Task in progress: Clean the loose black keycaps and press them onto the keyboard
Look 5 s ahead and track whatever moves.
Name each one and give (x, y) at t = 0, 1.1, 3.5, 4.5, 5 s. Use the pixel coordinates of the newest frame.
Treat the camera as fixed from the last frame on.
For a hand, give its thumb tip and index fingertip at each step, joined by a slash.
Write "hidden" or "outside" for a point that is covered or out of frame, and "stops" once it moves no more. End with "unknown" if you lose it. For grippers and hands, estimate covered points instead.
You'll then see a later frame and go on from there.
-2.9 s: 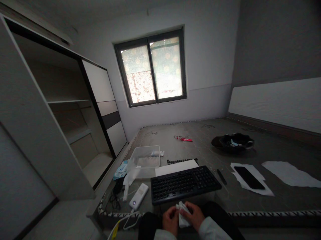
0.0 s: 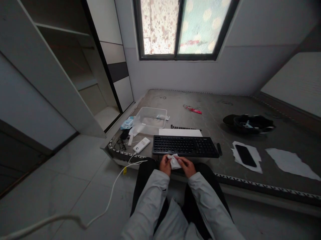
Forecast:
left hand: (171, 158)/(171, 156) (176, 163)/(177, 161) (172, 158)/(171, 157) (174, 159)/(174, 158) (170, 159)/(171, 157)
right hand: (179, 161)/(175, 158) (183, 158)/(183, 155) (182, 159)/(182, 155) (179, 161)/(181, 158) (181, 160)/(182, 157)

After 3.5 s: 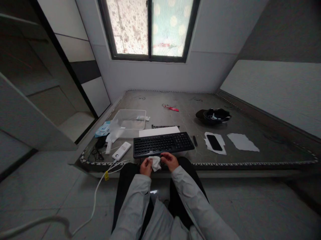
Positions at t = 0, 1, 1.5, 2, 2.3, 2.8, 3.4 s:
black keycap: (162, 157) (160, 159) (161, 158) (148, 145) (140, 138) (138, 139) (138, 140)
left hand: (153, 159)/(152, 158) (154, 160)/(155, 159) (151, 161)/(152, 158) (148, 162)/(149, 160) stops
right hand: (161, 158)/(161, 154) (159, 161)/(161, 157) (161, 159)/(163, 156) (148, 144)/(150, 143) (139, 139)/(140, 138) (138, 139)/(140, 139) (137, 140)/(140, 140)

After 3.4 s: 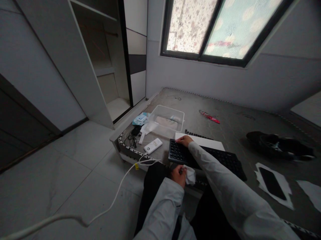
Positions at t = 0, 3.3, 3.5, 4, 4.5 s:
white cleaning wipe: (190, 175) (187, 162) (189, 160) (192, 164) (200, 174)
black keycap: hidden (188, 124) (193, 124) (211, 164) (200, 170)
left hand: (185, 169)/(186, 167) (182, 156)/(182, 159) (183, 154)/(183, 156) (185, 162)/(183, 160) (200, 172)/(197, 167)
right hand: (175, 141)/(177, 142) (189, 123)/(190, 124) (194, 124)/(194, 125) (214, 162)/(213, 162) (201, 175)/(200, 171)

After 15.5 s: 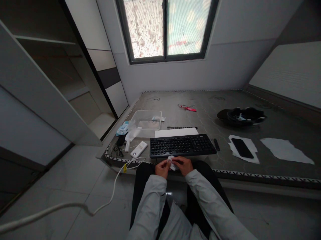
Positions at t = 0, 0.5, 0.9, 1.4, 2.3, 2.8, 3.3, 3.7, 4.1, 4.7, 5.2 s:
black keycap: hidden hidden hidden hidden (171, 161) (172, 159) (172, 158) (176, 155) (177, 155) (174, 154) (173, 155)
left hand: (171, 161)/(171, 159) (170, 162)/(169, 159) (170, 162)/(167, 163) (172, 164)/(171, 161) (169, 161)/(167, 159) (168, 161)/(167, 158) (168, 161)/(167, 159) (166, 160)/(165, 158) (167, 160)/(166, 158) (166, 160)/(165, 158) (163, 159)/(163, 158)
right hand: (173, 162)/(171, 159) (172, 161)/(173, 153) (173, 160)/(171, 161) (173, 161)/(170, 161) (175, 158)/(172, 155) (173, 162)/(171, 159) (174, 160)/(173, 159) (177, 156)/(177, 154) (178, 155)/(176, 153) (175, 158)/(174, 153) (175, 158)/(175, 154)

